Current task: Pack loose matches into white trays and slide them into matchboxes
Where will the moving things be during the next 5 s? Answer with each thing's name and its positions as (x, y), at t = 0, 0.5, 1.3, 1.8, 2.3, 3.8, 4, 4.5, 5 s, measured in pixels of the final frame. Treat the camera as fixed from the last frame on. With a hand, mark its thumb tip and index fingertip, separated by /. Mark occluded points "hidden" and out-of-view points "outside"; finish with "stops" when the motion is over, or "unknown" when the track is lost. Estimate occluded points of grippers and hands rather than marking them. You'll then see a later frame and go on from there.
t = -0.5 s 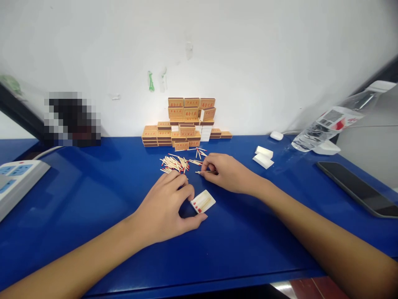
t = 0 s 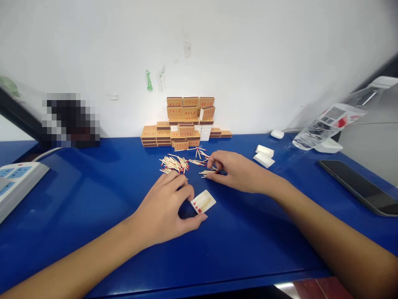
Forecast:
small bunch of red-tipped matches: (207, 173) (207, 175) (208, 166) (194, 191) (200, 195) hidden hidden hidden hidden
red-tipped match: hidden (210, 183) (210, 183) (210, 183) (210, 183) (210, 183) (211, 182) (201, 193) hidden
left hand: (204, 215)/(192, 203) (211, 224)/(195, 210) (196, 208)/(218, 191) (201, 206)/(194, 194) (198, 203)/(193, 190) (200, 198)/(201, 202) (202, 202)/(200, 202) (201, 207)/(195, 194) (200, 203)/(200, 195)
right hand: (209, 174)/(211, 170) (209, 177)/(213, 179) (206, 169)/(216, 178) (195, 193)/(203, 196) (205, 196)/(208, 193) (217, 178)/(219, 180) (216, 181)/(219, 183) (206, 190)/(207, 195) (222, 164)/(223, 164)

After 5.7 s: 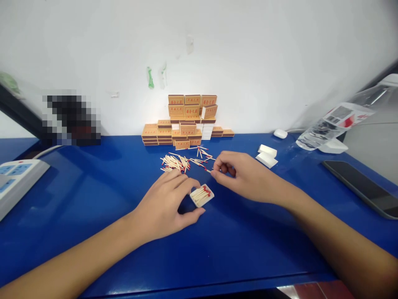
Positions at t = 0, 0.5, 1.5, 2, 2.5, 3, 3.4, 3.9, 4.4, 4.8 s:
red-tipped match: (208, 170) (202, 187) hidden hidden hidden hidden hidden hidden hidden hidden
few red-tipped matches: (197, 162) (197, 162) (197, 162) (197, 162) (202, 169) hidden hidden hidden hidden hidden
few red-tipped matches: hidden hidden hidden hidden (195, 161) (195, 161) (195, 160) (196, 161) (198, 162) (191, 197)
left hand: (202, 210)/(200, 194) (201, 208)/(199, 203) (200, 201)/(199, 179) (199, 200)/(201, 178) (195, 197)/(197, 176) (194, 198)/(197, 178) (195, 200)/(198, 179) (194, 198)/(196, 179) (193, 198)/(196, 177) (193, 197)/(195, 171)
right hand: (215, 173)/(218, 177) (206, 190)/(215, 197) (208, 182)/(206, 187) (207, 164)/(209, 164) (209, 170)/(210, 173) (202, 171)/(205, 176) (202, 164)/(203, 167) (199, 171)/(204, 174) (199, 162)/(205, 166) (195, 185)/(202, 190)

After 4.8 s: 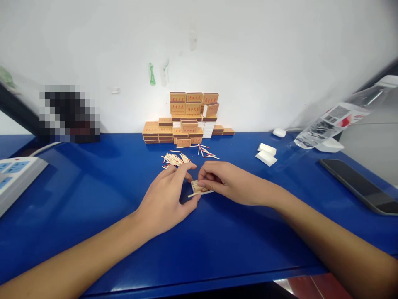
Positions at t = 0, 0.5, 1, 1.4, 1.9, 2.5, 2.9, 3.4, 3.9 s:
red-tipped match: (213, 157) (213, 157) (213, 157) (213, 157) (213, 157) (213, 156) (209, 161) (208, 176) (202, 180)
left hand: (196, 194)/(198, 168) (196, 193)/(199, 168) (197, 196)/(201, 170) (197, 196)/(200, 170) (197, 195)/(201, 168) (199, 198)/(201, 170) (204, 199)/(210, 182) (206, 200)/(207, 180) (203, 197)/(199, 184)
right hand: (198, 182)/(205, 187) (203, 190)/(203, 192) (200, 191)/(203, 195) (203, 185)/(206, 188) (201, 189)/(202, 191) (215, 158)/(216, 158) (214, 161)/(217, 165) (210, 178)/(215, 185) (206, 181)/(212, 187)

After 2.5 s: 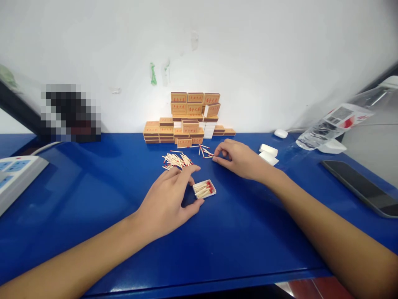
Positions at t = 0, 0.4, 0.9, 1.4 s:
red-tipped match: (213, 157) (209, 162) (208, 177) (202, 181)
left hand: (199, 199)/(201, 171) (204, 200)/(210, 183) (206, 201)/(207, 181) (203, 198)/(199, 185)
right hand: (215, 158)/(216, 158) (215, 162)/(217, 166) (210, 179)/(215, 186) (206, 182)/(212, 188)

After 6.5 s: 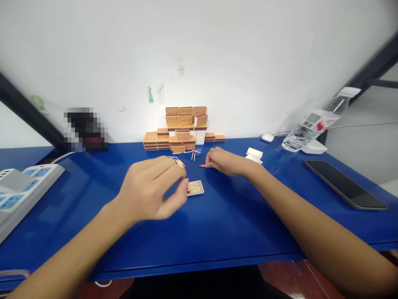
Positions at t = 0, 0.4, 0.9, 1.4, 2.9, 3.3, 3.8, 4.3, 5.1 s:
few red-tipped matches: (203, 165) (201, 165) (192, 185) (192, 186) hidden hidden hidden hidden hidden
few red-tipped matches: (193, 156) (193, 156) (193, 156) (193, 156) (193, 167) (191, 181) hidden hidden hidden
red-tipped match: hidden hidden (196, 151) (196, 151) (196, 151) (196, 151) (196, 151) (196, 182) hidden
left hand: (182, 183)/(183, 178) (188, 190)/(181, 177) (189, 193)/(186, 185) (188, 194)/(184, 187) (188, 191)/(184, 184) (187, 191)/(184, 182) (191, 194)/(184, 185) (194, 197)/(187, 196) (197, 195)/(188, 186)
right hand: (206, 164)/(209, 168) (204, 165)/(207, 170) (199, 182)/(196, 189) (193, 183)/(194, 186) (195, 167)/(197, 171) (195, 179)/(195, 182) (197, 151)/(200, 152) (199, 181)/(202, 185) (193, 155)/(190, 152)

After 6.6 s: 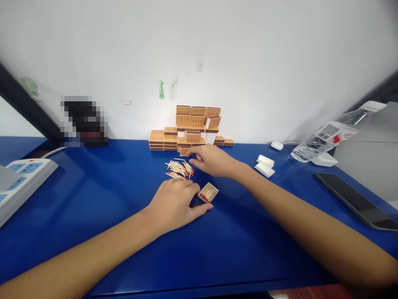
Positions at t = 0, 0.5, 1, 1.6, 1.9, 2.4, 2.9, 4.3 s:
red-tipped match: hidden (192, 159) (208, 187) hidden hidden hidden hidden hidden
red-tipped match: (180, 159) (180, 159) (180, 159) (179, 158) (188, 156) (211, 179) (212, 184) hidden
left hand: (210, 204)/(195, 199) (210, 209)/(202, 204) (209, 204)/(200, 204) (212, 213)/(200, 213) (211, 207)/(200, 201) (208, 196)/(204, 182) (212, 196)/(203, 177) (205, 199)/(201, 191)
right hand: (193, 161)/(189, 158) (194, 159)/(198, 162) (213, 185)/(217, 188) (182, 156)/(181, 158) (193, 157)/(195, 159) (219, 177)/(218, 182) (220, 182)/(217, 184) (214, 190)/(210, 193)

